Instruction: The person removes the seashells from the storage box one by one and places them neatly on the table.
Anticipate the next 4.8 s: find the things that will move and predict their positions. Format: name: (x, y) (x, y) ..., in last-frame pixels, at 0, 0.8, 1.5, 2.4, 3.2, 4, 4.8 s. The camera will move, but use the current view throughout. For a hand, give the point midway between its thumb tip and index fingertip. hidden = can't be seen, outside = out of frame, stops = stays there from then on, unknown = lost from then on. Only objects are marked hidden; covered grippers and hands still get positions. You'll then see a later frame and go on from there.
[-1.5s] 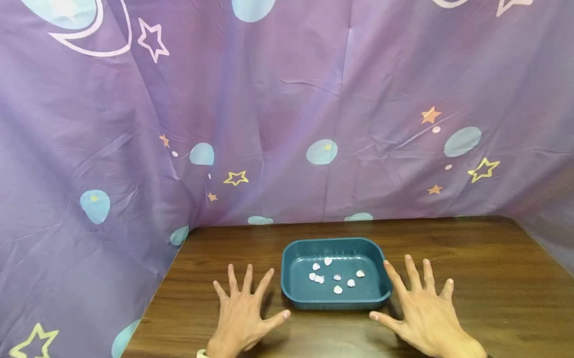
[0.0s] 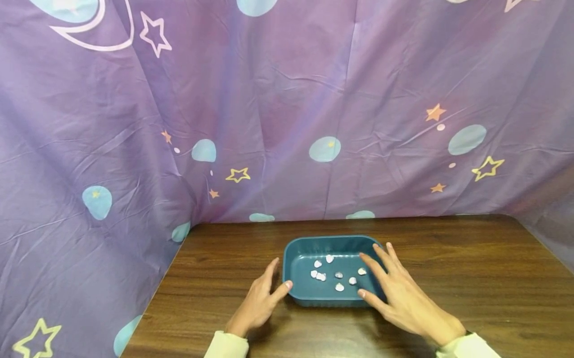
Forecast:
right hand: (364, 270) (351, 267) (345, 276) (345, 286) (345, 286) (343, 282) (337, 290)

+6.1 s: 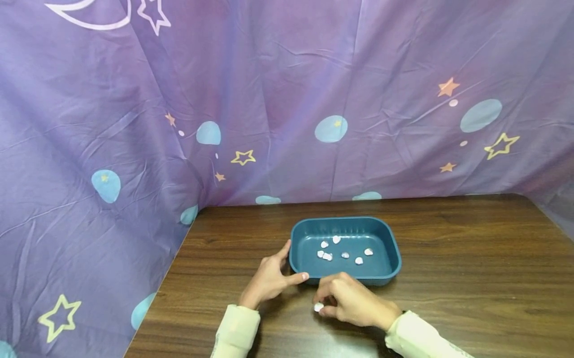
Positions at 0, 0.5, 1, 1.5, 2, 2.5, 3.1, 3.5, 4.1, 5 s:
right hand: (323, 307) (325, 307) (322, 307) (324, 309) (327, 310) (324, 308) (338, 271) (353, 259) (361, 256) (365, 258)

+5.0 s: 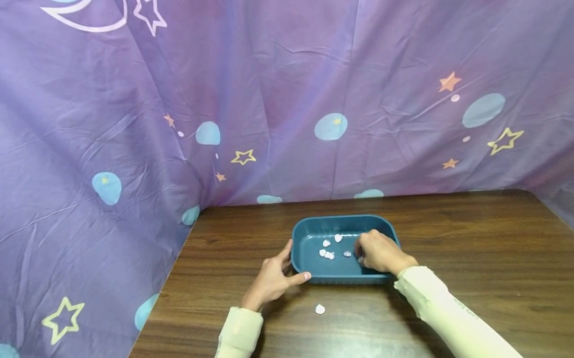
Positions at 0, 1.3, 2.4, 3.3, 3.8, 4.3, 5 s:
small white seashell: (361, 260) (355, 262) (345, 285) (341, 305) (337, 312) (335, 311) (334, 308)
right hand: (367, 257) (363, 259) (353, 283) (348, 303) (344, 311) (342, 306) (343, 305)

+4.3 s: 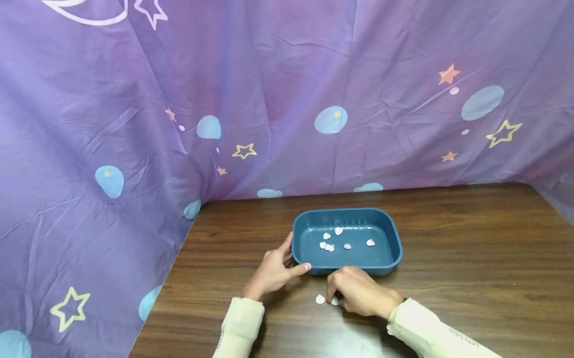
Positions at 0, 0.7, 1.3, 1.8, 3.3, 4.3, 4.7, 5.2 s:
right hand: (341, 297) (342, 296) (343, 295) (336, 294) (367, 238) (374, 240) (371, 240) (366, 243)

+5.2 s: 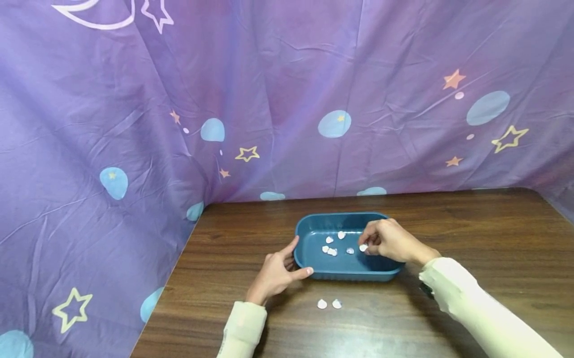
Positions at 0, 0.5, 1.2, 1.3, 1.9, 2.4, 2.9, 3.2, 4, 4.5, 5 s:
small white seashell: (363, 248) (362, 253) (358, 268) (356, 273) (353, 297) (351, 304) stops
right hand: (369, 248) (366, 253) (361, 269) (360, 272) (356, 295) (355, 301) (356, 301) (357, 298) (360, 302) (361, 303) (355, 297)

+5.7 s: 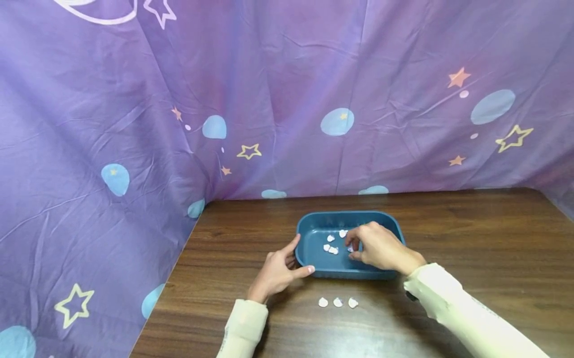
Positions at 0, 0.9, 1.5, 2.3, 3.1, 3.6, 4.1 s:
right hand: (355, 251) (356, 233) (346, 229) (350, 232) (348, 231) (347, 232) (342, 233)

